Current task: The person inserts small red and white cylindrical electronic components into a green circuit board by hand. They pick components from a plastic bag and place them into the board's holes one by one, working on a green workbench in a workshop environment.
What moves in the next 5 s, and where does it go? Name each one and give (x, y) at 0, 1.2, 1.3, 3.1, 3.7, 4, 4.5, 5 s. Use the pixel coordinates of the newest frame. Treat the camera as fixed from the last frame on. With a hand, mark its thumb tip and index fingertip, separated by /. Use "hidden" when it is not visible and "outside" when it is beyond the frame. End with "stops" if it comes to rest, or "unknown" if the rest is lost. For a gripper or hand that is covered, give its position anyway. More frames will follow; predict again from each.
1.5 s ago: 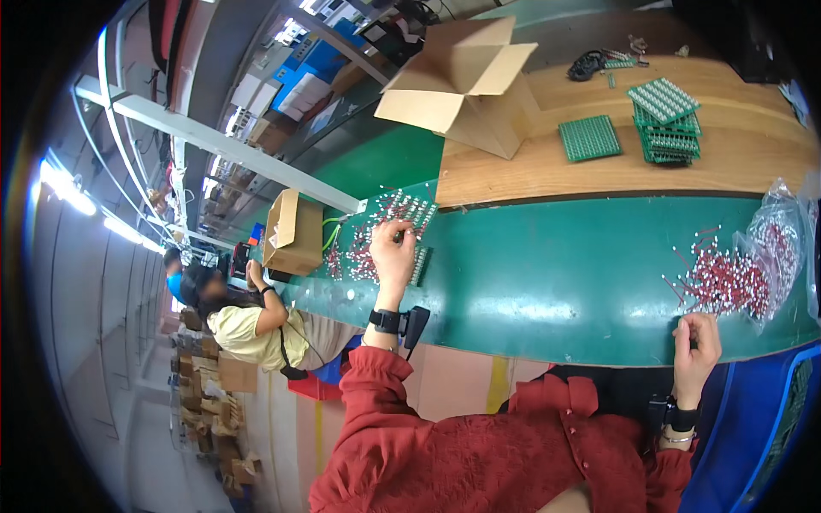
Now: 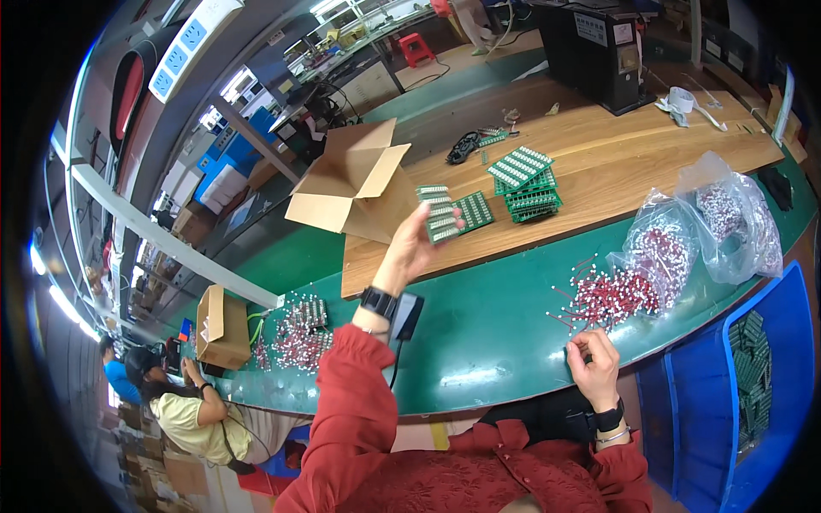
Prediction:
green circuit board with white sockets: (439, 213) (506, 305) (503, 303) (497, 322) (510, 319) (515, 321) (527, 324) (529, 323)
short red wire with white connectors: hidden hidden hidden (543, 318) (557, 319) (519, 296) stops
left hand: (428, 203)/(444, 196) (520, 330)/(517, 295) (525, 338)/(525, 301) (482, 336)/(476, 332) (479, 310)/(483, 318) (482, 304)/(486, 306) (503, 306)/(505, 312) (504, 308)/(505, 313)
right hand: (572, 344)/(577, 344) (611, 299)/(613, 290) (611, 291)/(614, 283) (534, 324)/(534, 319) (548, 322)/(547, 320) (509, 301)/(509, 299) stops

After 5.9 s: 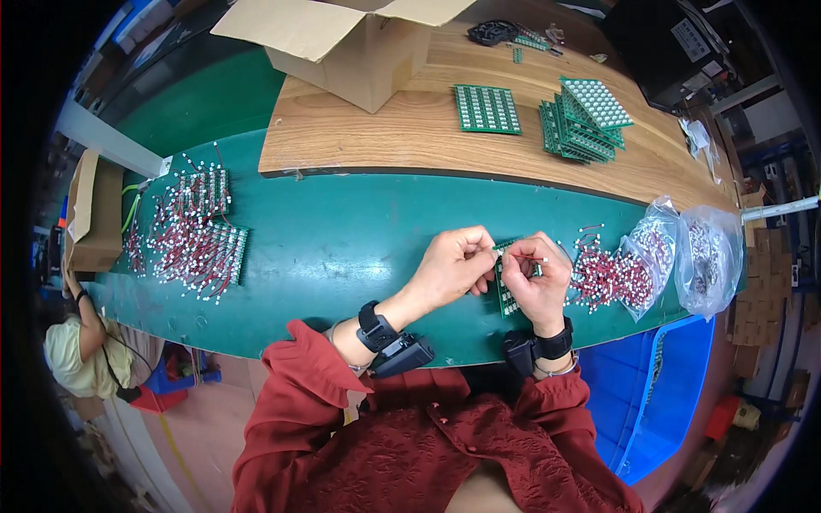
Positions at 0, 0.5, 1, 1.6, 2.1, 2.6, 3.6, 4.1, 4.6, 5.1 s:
green circuit board with white sockets: (513, 277) (513, 277) (514, 275) (514, 277) (515, 259) (518, 266) (517, 266) (519, 267) (524, 266) (514, 278)
short red wire with white connectors: (523, 256) (523, 254) (529, 257) (518, 256) (508, 252) (508, 253) (507, 250) (511, 237) (526, 242) (518, 238)
short red wire with white connectors: hidden hidden hidden hidden hidden hidden (568, 275) (562, 277) (547, 270) (534, 266)
left hand: (495, 253)/(493, 261) (496, 256)/(495, 262) (497, 255)/(493, 262) (496, 259)/(491, 265) (490, 254)/(485, 264) (492, 257)/(485, 268) (493, 259)/(487, 269) (498, 272)/(491, 272) (505, 277)/(496, 280) (495, 266)/(493, 276)
right hand: (507, 254)/(510, 256) (510, 257)/(516, 257) (513, 258)/(520, 258) (507, 259)/(513, 257) (504, 254)/(511, 251) (591, 268)/(591, 259) (562, 277)/(565, 271) (556, 277)/(555, 277) (526, 269)/(531, 269) (510, 265)/(516, 265)

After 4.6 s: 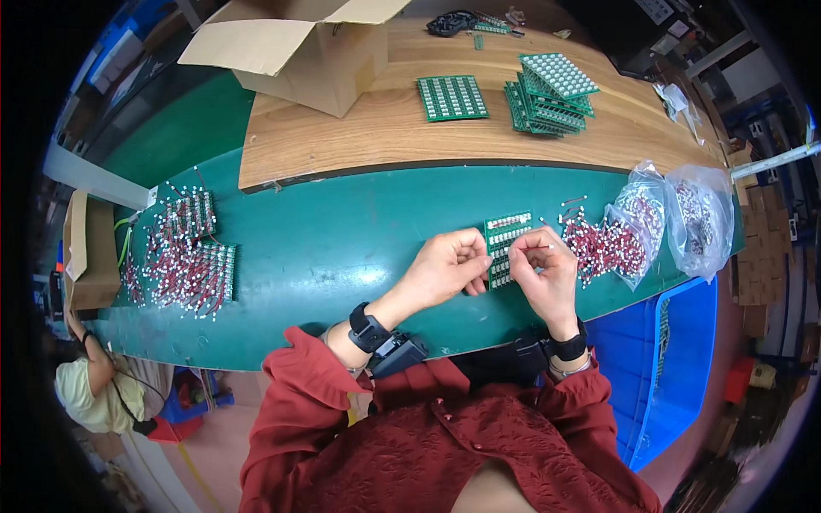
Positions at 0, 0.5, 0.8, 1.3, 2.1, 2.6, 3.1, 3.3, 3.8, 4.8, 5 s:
green circuit board with white sockets: (509, 248) (501, 261) (503, 261) (506, 257) (499, 228) (491, 236) (494, 235) (495, 239) (496, 241) (502, 240) (503, 240)
short red wire with white connectors: (532, 249) (519, 246) (515, 250) (509, 254) (488, 249) (472, 245) (476, 240) (480, 243) (482, 243) (498, 235) (499, 234)
short red wire with white connectors: hidden hidden hidden hidden hidden (547, 268) (566, 264) (551, 270) (533, 261) (506, 257) (514, 256)
left hand: (492, 260)/(483, 265) (479, 251)/(479, 262) (480, 255)/(480, 265) (483, 256)/(477, 269) (474, 251)/(469, 260) (466, 254)/(464, 261) (469, 254)/(465, 262) (471, 254)/(468, 263) (472, 257)/(470, 264) (479, 257)/(475, 265) (482, 257)/(477, 265)
right hand: (511, 250)/(516, 250) (495, 248)/(500, 247) (495, 251)/(500, 250) (494, 257)/(500, 253) (489, 256)/(495, 244) (547, 284)/(559, 279) (567, 272)/(573, 256) (554, 280)/(547, 269) (540, 271)/(539, 266) (496, 256)/(497, 247) (498, 258)/(502, 250)

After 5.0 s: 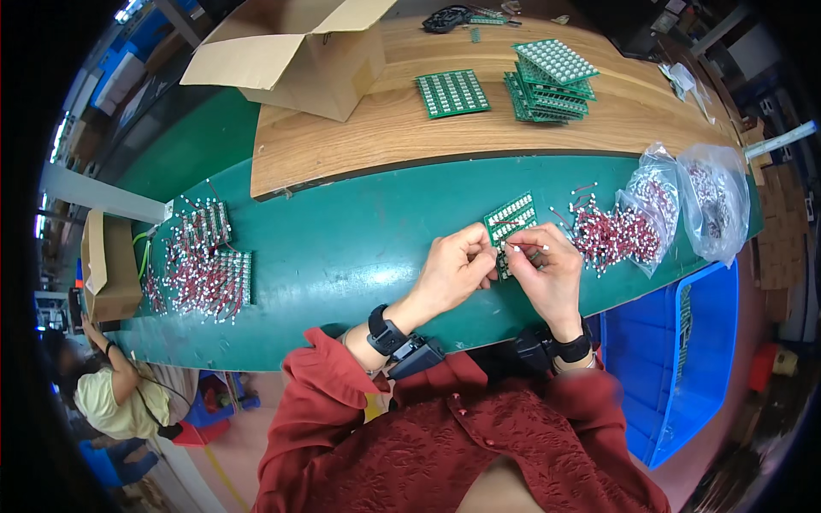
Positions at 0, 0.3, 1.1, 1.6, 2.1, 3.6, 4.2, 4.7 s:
short red wire with white connectors: hidden hidden hidden hidden (489, 212) (502, 202) stops
short red wire with white connectors: (525, 248) (527, 256) (507, 262) (499, 246) (489, 242) hidden hidden hidden
short red wire with white connectors: hidden hidden hidden hidden (551, 234) (529, 257) (520, 257) (508, 257)
left hand: (493, 250)/(489, 258) (491, 249)/(489, 257) (484, 254)/(483, 258) (483, 241)/(482, 250) (478, 240)/(475, 252) (495, 254)/(491, 249) stops
right hand: (509, 250)/(512, 241) (510, 256)/(515, 247) (506, 263)/(505, 250) (498, 255)/(504, 247) (565, 242)/(562, 231) (512, 254)/(517, 248) (513, 256)/(516, 249) (511, 261)/(510, 251)

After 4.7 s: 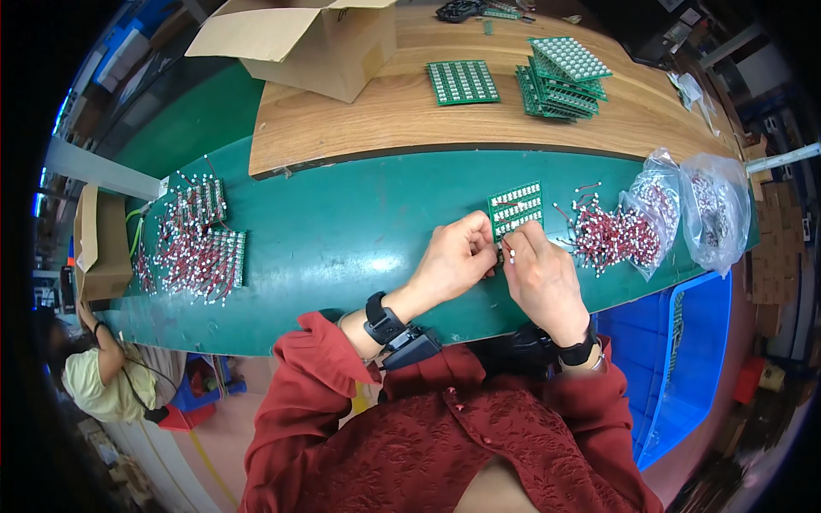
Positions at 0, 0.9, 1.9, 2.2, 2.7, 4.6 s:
short red wire with white connectors: (510, 198) (513, 199) (504, 193) (510, 189) (512, 192) (518, 183)
short red wire with white connectors: hidden hidden hidden hidden (579, 225) (518, 247)
right hand: (511, 255)/(511, 244) (515, 251)/(518, 244) (542, 249)/(543, 242) (574, 247)/(575, 245) (581, 231)/(581, 220) (510, 256)/(518, 255)

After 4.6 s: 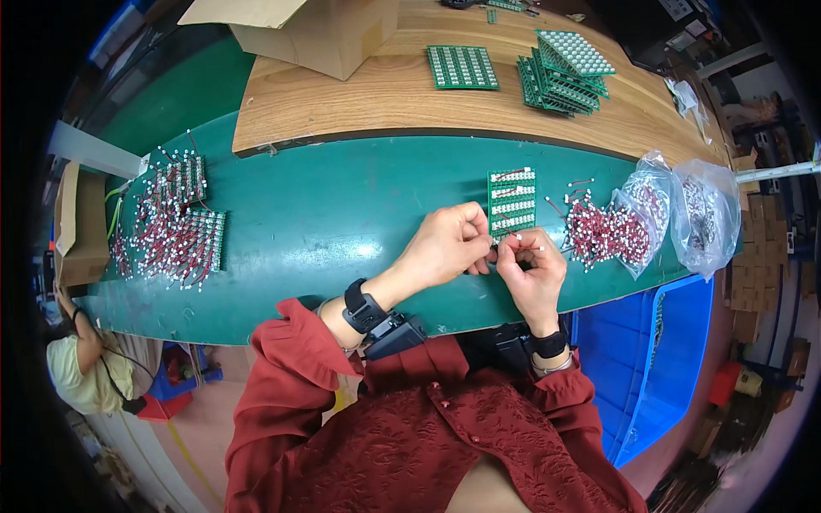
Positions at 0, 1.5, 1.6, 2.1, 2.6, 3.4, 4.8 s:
green circuit board with white sockets: (512, 206) (505, 239) stops
short red wire with white connectors: hidden hidden hidden (579, 188) (578, 196) (553, 204) (558, 272)
left hand: (488, 241)/(482, 240) (470, 234)/(452, 248) (459, 205)/(443, 222) (542, 177)/(544, 167) (542, 212)/(547, 190) (545, 210)/(548, 200) (371, 181)/(398, 249)
right hand: (500, 247)/(508, 246) (543, 196)/(548, 196) (544, 190)/(548, 189) (611, 189)/(605, 184) (611, 199)/(605, 193) (552, 212)/(556, 200) (552, 275)/(555, 272)

